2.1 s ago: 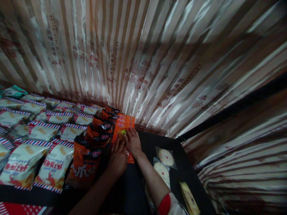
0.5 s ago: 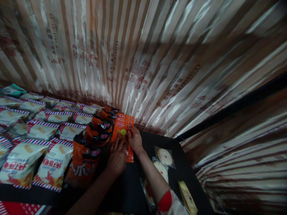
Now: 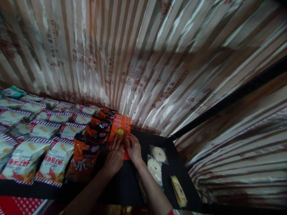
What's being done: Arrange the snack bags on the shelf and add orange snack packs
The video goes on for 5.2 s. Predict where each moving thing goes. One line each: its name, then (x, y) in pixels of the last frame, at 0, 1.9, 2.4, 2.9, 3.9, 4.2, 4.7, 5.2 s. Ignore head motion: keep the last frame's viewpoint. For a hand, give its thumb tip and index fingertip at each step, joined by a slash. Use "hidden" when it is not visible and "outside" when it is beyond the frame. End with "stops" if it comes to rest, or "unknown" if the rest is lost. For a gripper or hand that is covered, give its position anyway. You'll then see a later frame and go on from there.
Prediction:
right hand: (129, 139)/(125, 137) outside unknown

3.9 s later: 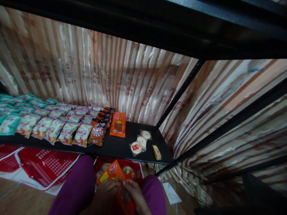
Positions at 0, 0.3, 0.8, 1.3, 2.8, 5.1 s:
orange snack pack: (117, 186) (119, 186) (122, 187) (122, 184) (121, 170) (116, 167)
left hand: (117, 190)/(121, 190) (119, 191)/(123, 190) (118, 190)/(122, 188) (114, 185)/(120, 181) (119, 173)/(118, 163) unknown
right hand: (123, 183)/(122, 184) (127, 183)/(123, 180) (127, 183)/(124, 177) (128, 177)/(126, 171) (120, 171)/(121, 161) (123, 165)/(123, 165)

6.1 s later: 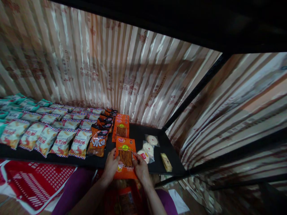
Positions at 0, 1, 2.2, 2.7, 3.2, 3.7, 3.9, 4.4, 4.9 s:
orange snack pack: (126, 158) (124, 137) (122, 134) stops
left hand: (118, 156)/(118, 149) (120, 138)/(120, 134) (119, 135)/(118, 131) (121, 137)/(120, 131) (122, 138)/(123, 133) (123, 139)/(123, 133) stops
right hand: (133, 157)/(132, 153) (129, 137)/(128, 135) (127, 133)/(126, 132) (127, 133)/(126, 132) (127, 133)/(126, 133) (128, 134)/(127, 133) (128, 134)/(126, 133) (128, 132)/(127, 129) (121, 128)/(121, 124)

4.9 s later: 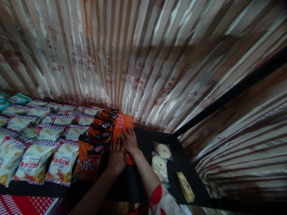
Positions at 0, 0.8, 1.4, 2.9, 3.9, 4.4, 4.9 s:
right hand: (122, 135)/(122, 129) (122, 136)/(120, 128) (116, 134)/(116, 128) (133, 143)/(133, 139) stops

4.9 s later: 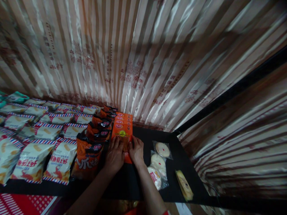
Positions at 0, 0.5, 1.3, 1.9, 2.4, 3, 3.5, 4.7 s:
left hand: (123, 152)/(123, 144) (122, 152)/(123, 144) (122, 152)/(123, 143) (122, 152)/(123, 143) (122, 152)/(123, 144) (122, 151)/(123, 144) (122, 151)/(123, 143) outside
right hand: (132, 142)/(132, 136) (132, 143)/(132, 136) (130, 142)/(130, 135) (130, 142)/(131, 136) (130, 142)/(131, 135) (131, 141)/(131, 136) (130, 141)/(130, 135) (132, 208)/(124, 195)

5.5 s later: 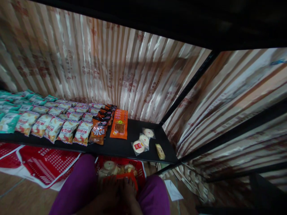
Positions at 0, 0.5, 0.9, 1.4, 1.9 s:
left hand: (120, 198)/(121, 183) (118, 201)/(120, 185) (111, 190)/(112, 179) (109, 182)/(110, 171) unknown

